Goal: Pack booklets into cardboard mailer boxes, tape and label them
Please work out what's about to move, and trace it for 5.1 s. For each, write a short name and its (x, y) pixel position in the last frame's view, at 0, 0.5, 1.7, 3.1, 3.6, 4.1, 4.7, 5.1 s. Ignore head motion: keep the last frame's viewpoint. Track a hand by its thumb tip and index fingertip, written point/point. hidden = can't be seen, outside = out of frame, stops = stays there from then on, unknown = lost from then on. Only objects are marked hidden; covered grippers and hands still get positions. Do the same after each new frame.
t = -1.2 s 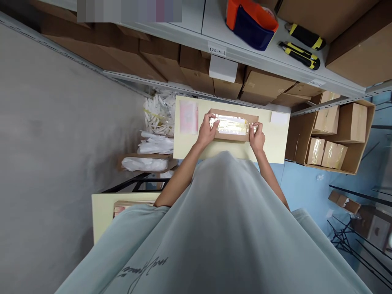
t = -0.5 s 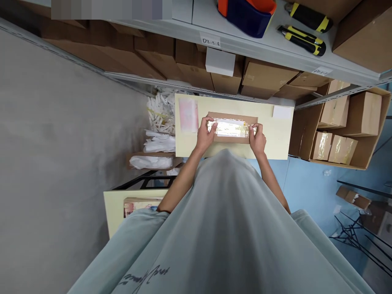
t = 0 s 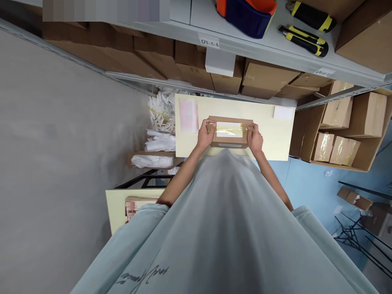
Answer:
orange and blue tape dispenser: (246, 16) (246, 16) outside (214, 140) (221, 142) (245, 137) (237, 131) (237, 130)
left hand: (214, 125)/(212, 125) (216, 124)/(214, 124) (226, 34)/(231, 25) (183, 145)/(181, 124) (190, 150)/(195, 150) (190, 136)/(189, 137) (199, 129)/(199, 128) (208, 126)/(206, 124)
right hand: (249, 129)/(248, 128) (250, 127)/(249, 125) (246, 21)/outside (220, 145)/(220, 143) (226, 150)/(227, 144) (245, 147)/(253, 144) (235, 138)/(244, 135) (237, 137)/(244, 134)

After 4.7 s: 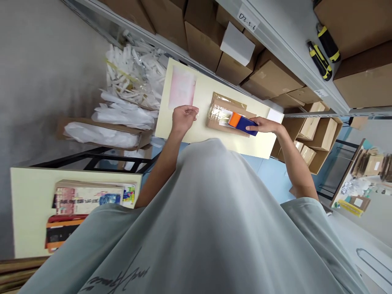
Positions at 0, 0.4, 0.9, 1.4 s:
orange and blue tape dispenser: (243, 124) (243, 123) (240, 123) (272, 132)
left hand: (198, 111)/(198, 111) (207, 111)/(204, 109) (210, 113)/(207, 112) (206, 113)/(202, 112)
right hand: (243, 130)/(247, 129) (243, 129)/(245, 129) (237, 128)/(243, 128) (275, 123)/(279, 136)

